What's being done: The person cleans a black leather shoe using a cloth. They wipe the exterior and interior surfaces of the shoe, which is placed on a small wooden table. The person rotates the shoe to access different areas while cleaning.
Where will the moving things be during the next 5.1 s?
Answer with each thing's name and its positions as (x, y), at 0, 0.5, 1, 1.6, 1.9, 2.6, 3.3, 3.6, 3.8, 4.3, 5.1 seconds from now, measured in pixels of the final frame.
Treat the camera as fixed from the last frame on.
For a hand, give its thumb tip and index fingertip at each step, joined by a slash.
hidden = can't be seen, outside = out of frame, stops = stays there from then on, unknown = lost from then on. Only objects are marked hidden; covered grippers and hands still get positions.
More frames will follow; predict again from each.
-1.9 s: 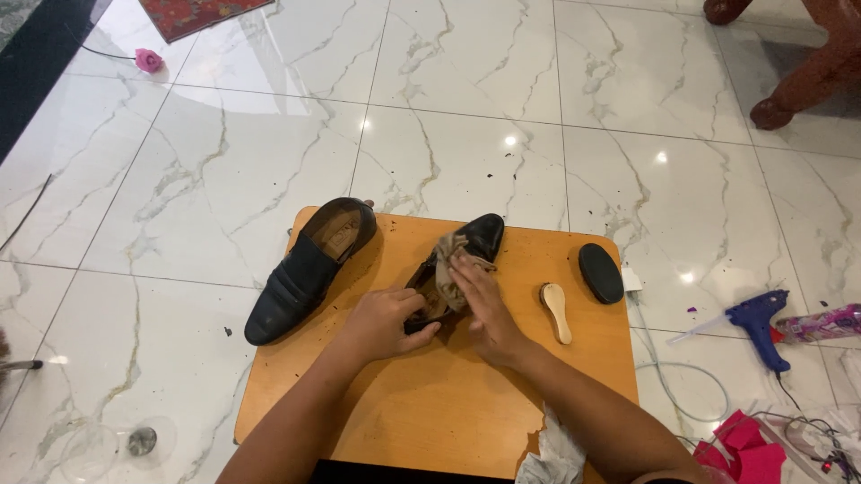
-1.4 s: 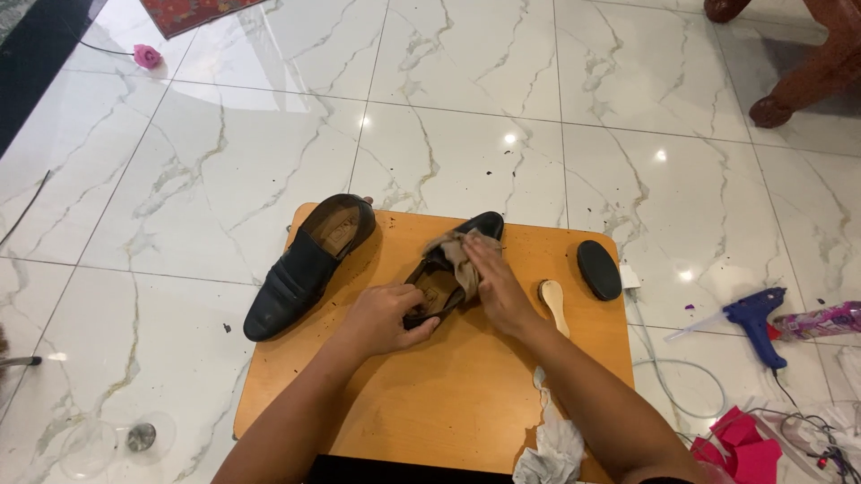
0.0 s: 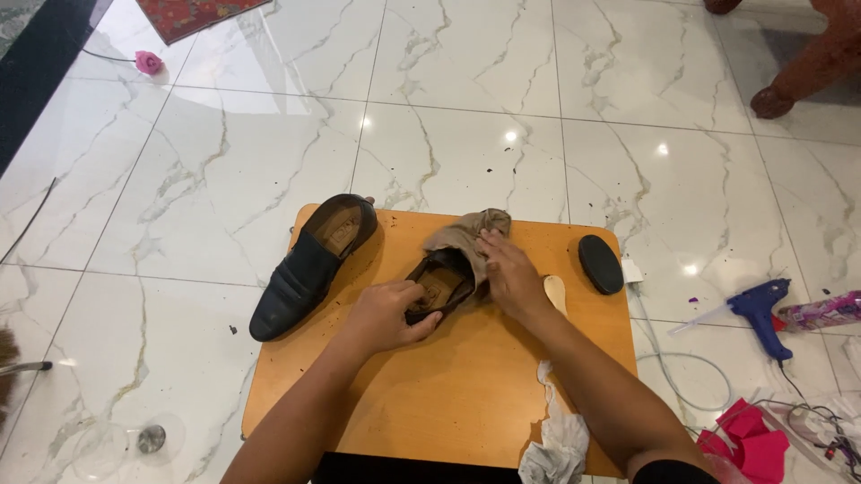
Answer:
beige cloth: (467, 238) (456, 247) (471, 236) (479, 234) (466, 251) (468, 253) (479, 278) (473, 256) (463, 251) stops
left hand: (437, 315)/(420, 306) (441, 316)/(422, 306) (439, 317)/(420, 309) (437, 312)/(421, 308) (438, 310)/(416, 309) (389, 216)/(413, 198) (514, 256)/(532, 229) (450, 283)/(457, 235) (436, 270)/(449, 216) (432, 259)/(440, 224) (438, 255)/(441, 236)
right hand: (491, 262)/(477, 240) (467, 300)/(459, 266) (477, 275)/(476, 246) (484, 269)/(484, 243) (494, 278)/(476, 259) (494, 269)/(478, 249) (497, 269)/(475, 249) (490, 265)/(478, 252) (483, 277)/(465, 259) (488, 265)/(470, 253) (477, 280)/(460, 267)

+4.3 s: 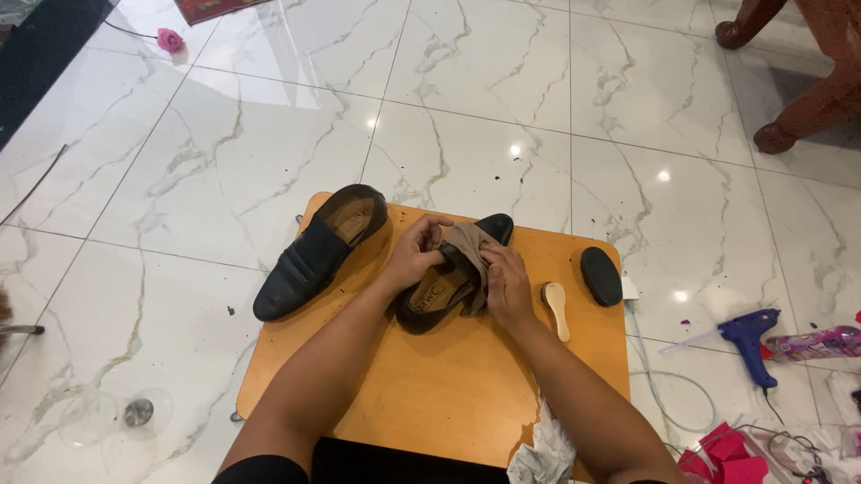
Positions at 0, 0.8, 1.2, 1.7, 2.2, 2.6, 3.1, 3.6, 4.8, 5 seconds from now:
beige cloth: (470, 249) (468, 254) (472, 248) (475, 247) (468, 251) (472, 246) (468, 252) (483, 232) (476, 236) (477, 242)
left hand: (442, 256)/(452, 222) (448, 252)/(453, 234) (446, 255)/(454, 236) (444, 256)/(452, 235) (443, 253)/(439, 237) (445, 251)/(441, 245) stops
right hand: (497, 266)/(479, 254) (485, 279)/(469, 265) (486, 272)/(472, 256) (477, 281)/(470, 267) (473, 295)/(465, 270) (490, 267)/(478, 252) (464, 295)/(454, 282) (494, 256)/(483, 256) (495, 258)/(480, 244) (487, 263)/(501, 225)

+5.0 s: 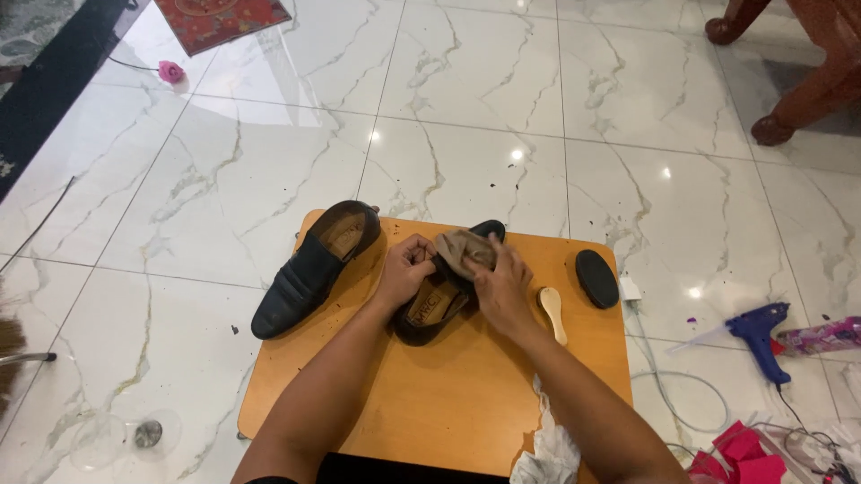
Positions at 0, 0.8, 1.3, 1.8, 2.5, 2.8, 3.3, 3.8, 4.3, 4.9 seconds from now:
beige cloth: (464, 251) (460, 253) (465, 250) (467, 246) (466, 247) (463, 251) (467, 248) (457, 241) (446, 243) (454, 242)
right hand: (475, 272)/(489, 233) (472, 280)/(454, 261) (465, 269)/(463, 248) (484, 265)/(470, 251) (465, 296)/(454, 273) (462, 308)/(454, 273) (466, 295)/(455, 272) (482, 264)/(464, 246) (486, 266)/(462, 247) (484, 278)/(464, 251)

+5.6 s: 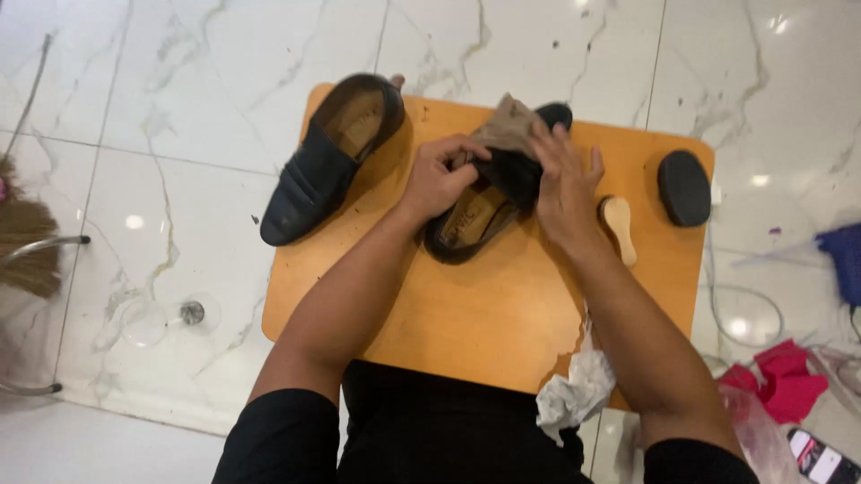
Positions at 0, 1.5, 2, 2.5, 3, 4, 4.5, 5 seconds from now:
beige cloth: (511, 129) (541, 139) (583, 177) (618, 158) (467, 182) (489, 150) (506, 155) (530, 149)
black leather shoe: (492, 190) (489, 193) (489, 192) (483, 193) (479, 199) (481, 212) (480, 219) (479, 212)
left hand: (472, 171)/(488, 157) (467, 172)/(479, 162) (465, 175)/(480, 165) (462, 174)/(474, 172) (470, 172)/(474, 160) (470, 179)/(455, 153) (470, 175)/(450, 158) (471, 188)/(478, 172)
right hand: (551, 170)/(528, 136) (567, 152)/(561, 149) (650, 151)/(606, 146) (701, 151)/(655, 121) (493, 221)/(479, 182) (518, 168)/(492, 137) (515, 157)/(481, 147) (535, 153)/(531, 134)

